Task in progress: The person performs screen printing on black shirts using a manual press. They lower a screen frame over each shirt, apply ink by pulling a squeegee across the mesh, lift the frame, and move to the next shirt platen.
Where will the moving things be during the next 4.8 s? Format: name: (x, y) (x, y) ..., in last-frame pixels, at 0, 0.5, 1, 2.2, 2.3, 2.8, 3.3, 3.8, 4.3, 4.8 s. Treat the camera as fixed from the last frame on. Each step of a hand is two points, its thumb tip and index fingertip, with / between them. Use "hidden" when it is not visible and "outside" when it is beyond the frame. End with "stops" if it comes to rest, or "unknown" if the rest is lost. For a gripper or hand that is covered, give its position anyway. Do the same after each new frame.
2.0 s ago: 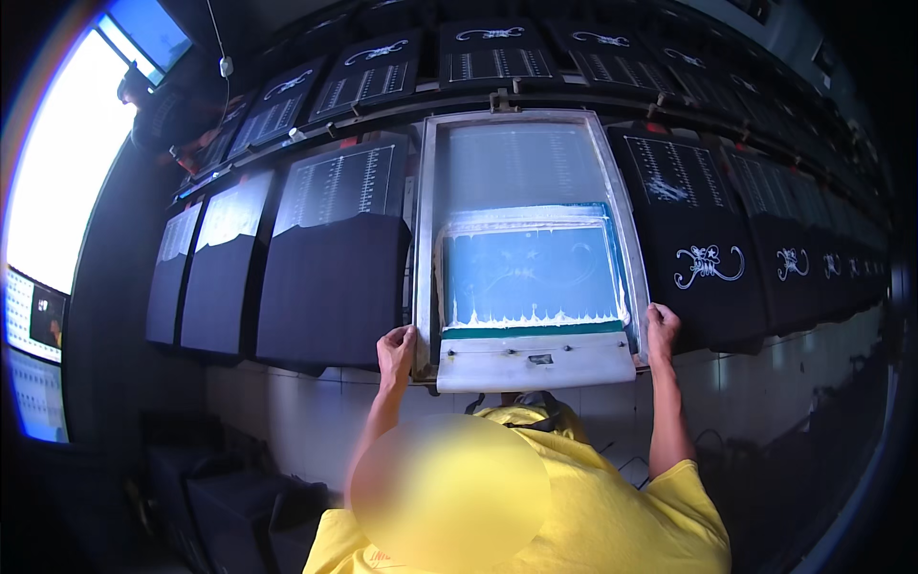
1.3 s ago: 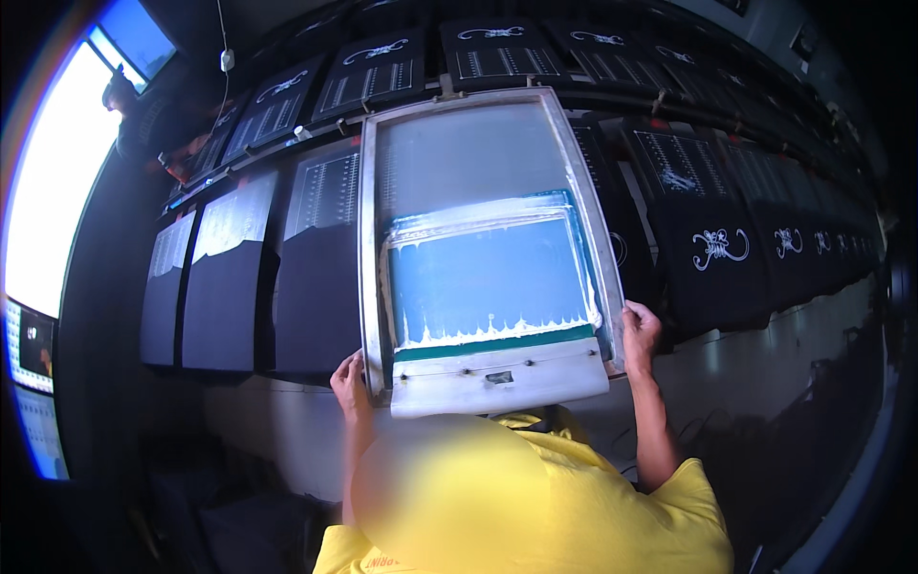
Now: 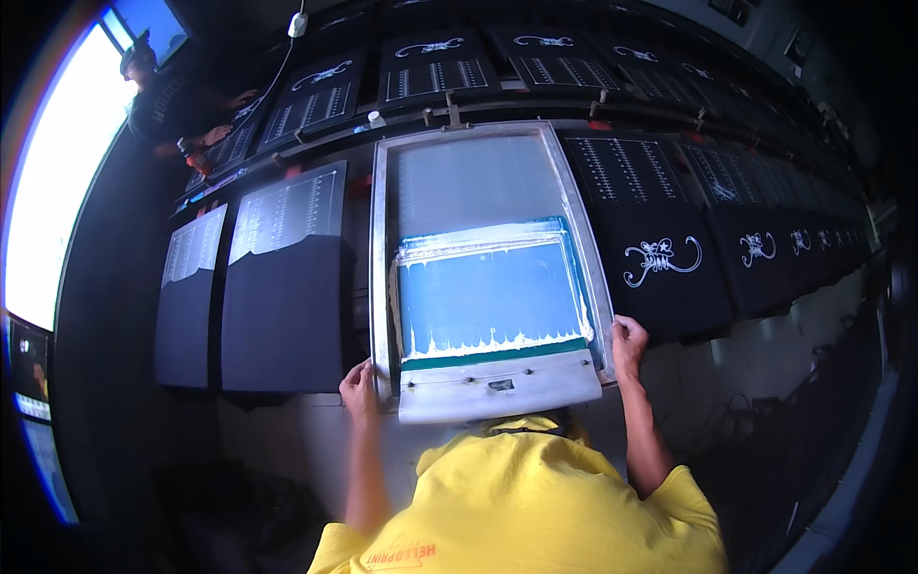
aluminum screen printing frame with blue mesh: (483, 254) (486, 257) (486, 254) (503, 268) (495, 269) (474, 263) (467, 263) (466, 266) (469, 264) (480, 259)
metal squeegee with green blade: (499, 383) (503, 386) (501, 386) (511, 384) (504, 382) (491, 362) (470, 244) (464, 241) (482, 335) (497, 386)
left hand: (367, 362)/(370, 358) (372, 370)/(372, 365) (368, 367)/(368, 362) (484, 450)/(482, 453) (497, 438)/(497, 440) (483, 404)/(502, 423) (491, 409)/(492, 432) (488, 412)/(487, 434) (486, 409)/(486, 430) (492, 420)/(495, 425)
right hand: (614, 322)/(612, 317) (614, 320)/(613, 315) (614, 321)/(614, 315) (543, 416)/(527, 384) (541, 405)/(518, 378) (520, 369)/(514, 354) (494, 251)/(493, 234) (484, 246)/(484, 233) (504, 338)/(505, 327) (517, 411)/(514, 383)

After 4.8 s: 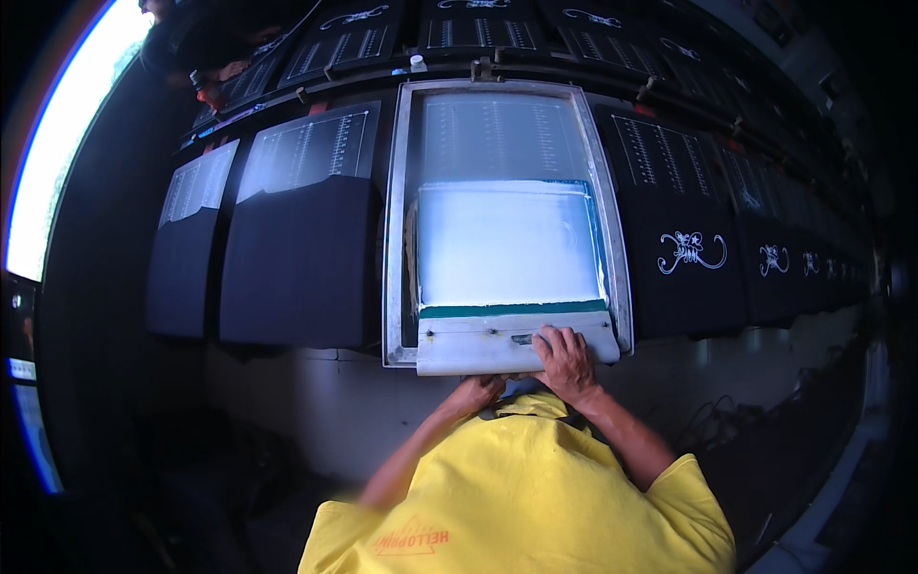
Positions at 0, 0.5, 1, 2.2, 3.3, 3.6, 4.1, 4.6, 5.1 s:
metal squeegee with green blade: (518, 340) (530, 338) (523, 341) (529, 324) (512, 211) (514, 186) (522, 264) (520, 308) (513, 206)
left hand: (506, 377)/(506, 383) (394, 333)/(401, 325) (383, 321)/(381, 314) (432, 332)/(441, 319) (421, 225)/(434, 205) (422, 194)/(431, 187) (420, 274)/(432, 259) (426, 330)/(438, 300) (425, 216)/(434, 203)
right hand: (535, 370)/(537, 338) (635, 306)/(639, 292) (633, 301)/(633, 295) (616, 325)/(615, 314) (591, 217)/(585, 208) (595, 192)/(590, 186) (613, 273)/(604, 257) (604, 313)/(598, 299) (593, 213)/(588, 204)

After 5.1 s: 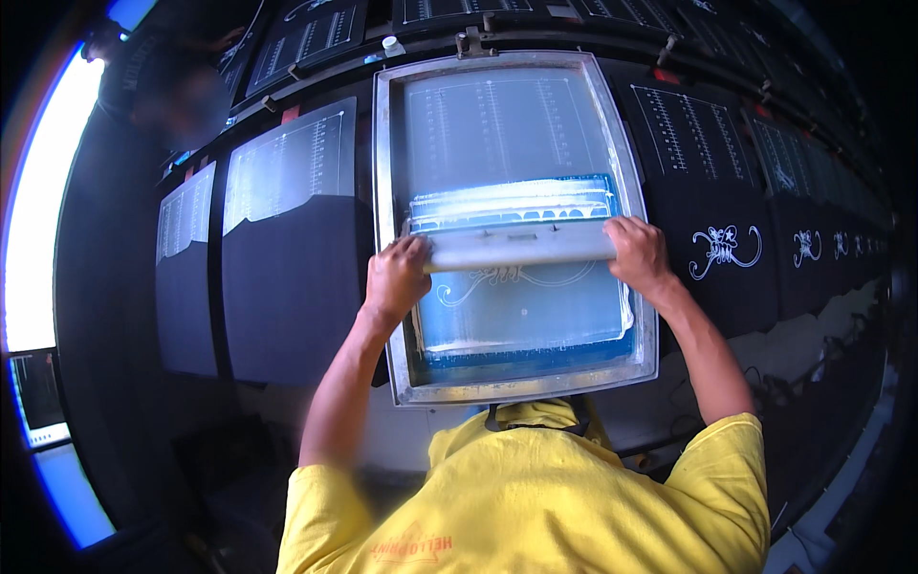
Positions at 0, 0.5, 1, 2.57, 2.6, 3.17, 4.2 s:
metal squeegee with green blade: (519, 245) (526, 255) (531, 379) (536, 385) (535, 391) (525, 419) (531, 392)
left hand: (415, 264)/(423, 248) (403, 269)/(416, 256) (431, 398)/(440, 375) (426, 401)/(438, 383) (429, 408)/(442, 390) (443, 445)/(441, 415) (383, 365)/(388, 361)
right hand: (618, 244)/(612, 234) (635, 251)/(625, 240) (626, 377)/(619, 366) (633, 379)/(628, 369) (632, 386)/(627, 375) (591, 429)/(613, 399) (661, 307)/(657, 308)

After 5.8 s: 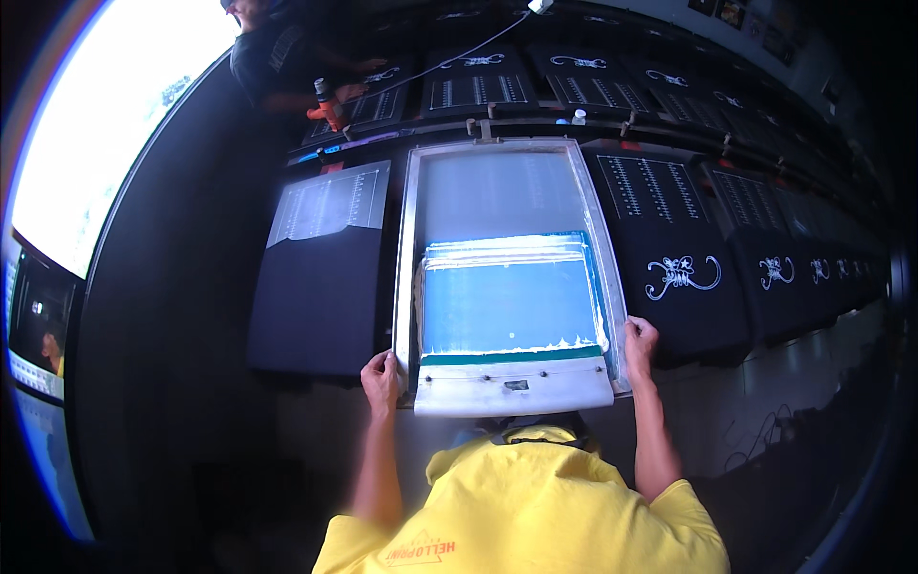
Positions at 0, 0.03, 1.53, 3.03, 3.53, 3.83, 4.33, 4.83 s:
aluminum screen printing frame with blue mesh: (506, 263) (506, 262) (510, 244) (494, 264) (491, 262) (495, 261) stops
metal squeegee with green blade: (514, 385) (512, 383) (518, 355) (492, 247) (491, 236) (491, 253) (496, 348) (503, 360)
left hand: (390, 353)/(390, 350) (389, 352)/(390, 349) (404, 326)/(400, 327) (490, 389)/(491, 415) (487, 389)/(486, 415) (486, 390)/(485, 415) (486, 388)/(485, 411) (493, 395)/(496, 408)
right hand: (627, 321)/(626, 318) (626, 319)/(626, 316) (623, 296)/(621, 297) (514, 253)/(513, 237) (509, 242)/(508, 230) (506, 260)/(507, 251) (525, 359)/(519, 345) (516, 394)/(518, 359)

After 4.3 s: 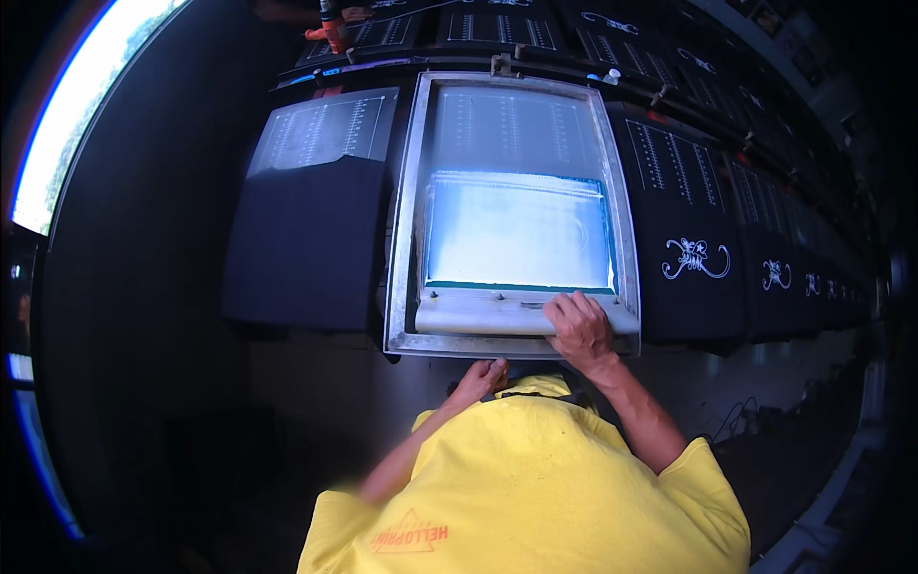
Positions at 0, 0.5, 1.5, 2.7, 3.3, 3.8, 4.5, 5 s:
metal squeegee with green blade: (525, 311) (528, 326) (530, 326) (534, 325) (533, 301) (530, 276) (527, 181) (534, 276)
left hand: (505, 355)/(500, 379) (511, 362)/(509, 375) (395, 293)/(393, 282) (436, 355)/(457, 319) (432, 305)/(445, 292) (437, 282)/(451, 261) (438, 180)/(449, 170) (434, 277)/(448, 259)
right hand: (554, 327)/(553, 312) (538, 364)/(548, 327) (643, 293)/(642, 284) (617, 354)/(603, 316) (620, 317)/(622, 306) (615, 288)/(609, 275) (613, 190)/(609, 184) (624, 286)/(619, 275)

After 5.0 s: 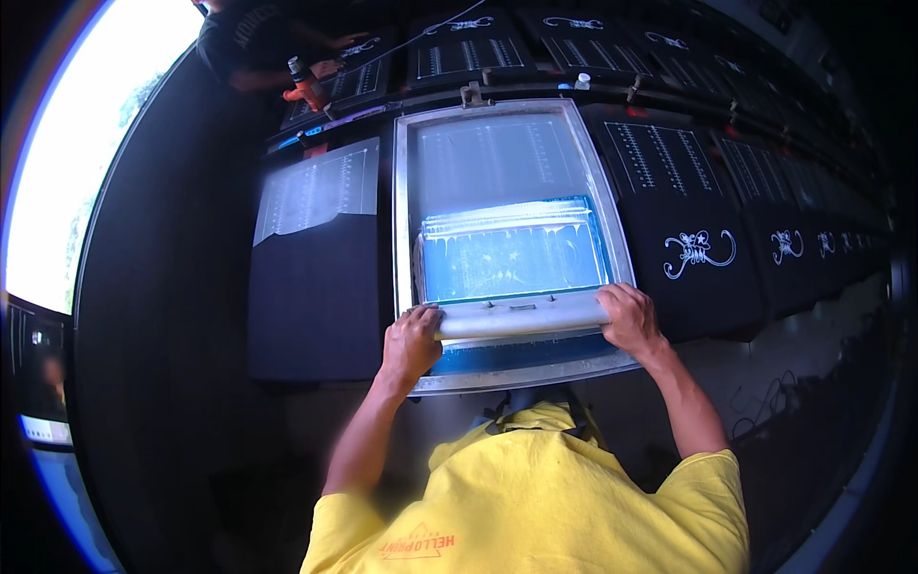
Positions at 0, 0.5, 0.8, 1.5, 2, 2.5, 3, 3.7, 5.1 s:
aluminum screen printing frame with blue mesh: (509, 232) (509, 232) (509, 232) (509, 232) (509, 232) (509, 232) (514, 227) (509, 233) (462, 242)
metal squeegee with green blade: (522, 314) (517, 304) (506, 228) (533, 230) (536, 346) (545, 370) (530, 372) (526, 369) (430, 404)
left hand: (428, 331)/(437, 312) (431, 319)/(440, 299) (424, 247)/(433, 232) (441, 242)/(452, 231) (447, 364)/(457, 345) (466, 408)/(479, 377) (396, 373)/(389, 356) (396, 355)/(396, 352) (307, 374)/(312, 369)
right hand: (611, 309)/(604, 299) (600, 297)/(593, 285) (588, 227)/(584, 217) (617, 232)/(614, 225) (623, 349)/(619, 338) (600, 393)/(617, 358) (646, 337)/(652, 323) (642, 310)/(639, 309) (575, 337)/(572, 337)

